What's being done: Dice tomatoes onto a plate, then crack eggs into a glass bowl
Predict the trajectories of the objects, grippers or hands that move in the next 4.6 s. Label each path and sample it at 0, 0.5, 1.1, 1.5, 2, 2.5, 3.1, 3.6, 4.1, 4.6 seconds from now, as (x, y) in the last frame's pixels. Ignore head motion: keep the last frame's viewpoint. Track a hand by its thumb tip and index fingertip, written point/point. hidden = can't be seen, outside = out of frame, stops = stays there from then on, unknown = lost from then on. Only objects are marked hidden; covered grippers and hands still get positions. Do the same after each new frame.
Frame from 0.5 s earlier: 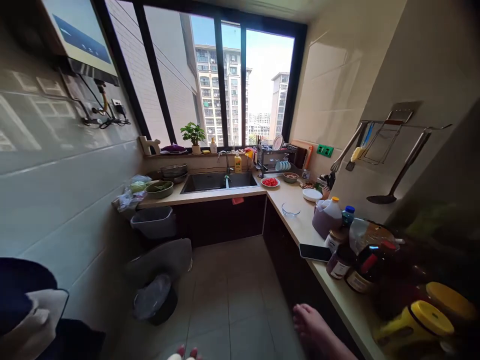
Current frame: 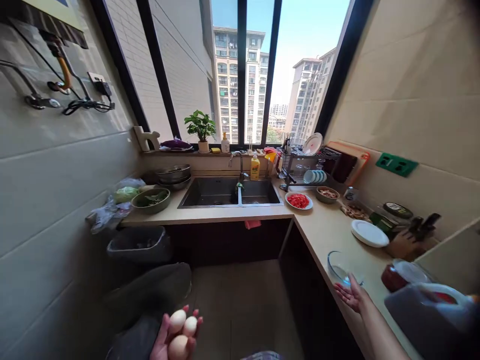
pale egg: (191, 326) (215, 239) (168, 222) (168, 207) (204, 196) (228, 206) (227, 211) (229, 212) (228, 207) (224, 207)
light brown egg: (177, 321) (208, 237) (163, 219) hidden hidden hidden (172, 204) stops
brown egg: (179, 348) (211, 246) (162, 226) hidden hidden hidden hidden (169, 210) stops
clear glass bowl: (344, 270) (266, 227) (200, 211) (196, 207) stops
left hand: (175, 321)/(182, 309) (204, 231)/(210, 234) (159, 215)/(167, 219) (175, 204)/(175, 208) (172, 209)/(176, 208) (179, 207)/(179, 206) (174, 214)/(175, 208) (171, 213)/(173, 209) (173, 213)/(169, 205) (172, 215)/(166, 208)
right hand: (348, 273)/(337, 276) (272, 231)/(275, 228) (204, 210)/(208, 211) (168, 200)/(171, 205) (203, 191)/(206, 196) (225, 205)/(230, 205) (224, 211)/(230, 211) (226, 211)/(233, 212) (227, 205)/(230, 208) (224, 205)/(229, 208)

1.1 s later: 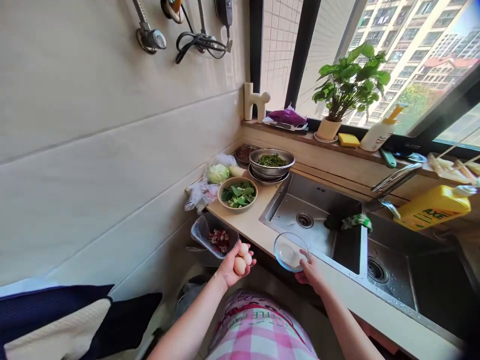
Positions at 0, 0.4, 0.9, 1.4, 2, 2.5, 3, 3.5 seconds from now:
pale egg: (247, 259) (254, 230) (309, 233) (343, 273) (336, 282) (347, 298) (353, 294) (341, 284)
light brown egg: (243, 250) hidden hidden hidden (257, 209) stops
brown egg: (239, 266) hidden hidden hidden hidden (252, 217) stops
left hand: (240, 241)/(247, 247) (263, 231)/(260, 231) (256, 218)/(260, 216) (263, 216)/(263, 212) (255, 225)/(259, 217) (253, 222)/(256, 216) (255, 227)/(254, 214) (253, 228)/(250, 215)
right hand: (299, 256)/(301, 253) (257, 226)/(257, 228) (311, 227)/(309, 232) (339, 268)/(345, 269) (333, 282)/(342, 283) (342, 295)/(353, 300) (355, 294)/(352, 292) (345, 285)/(347, 286)

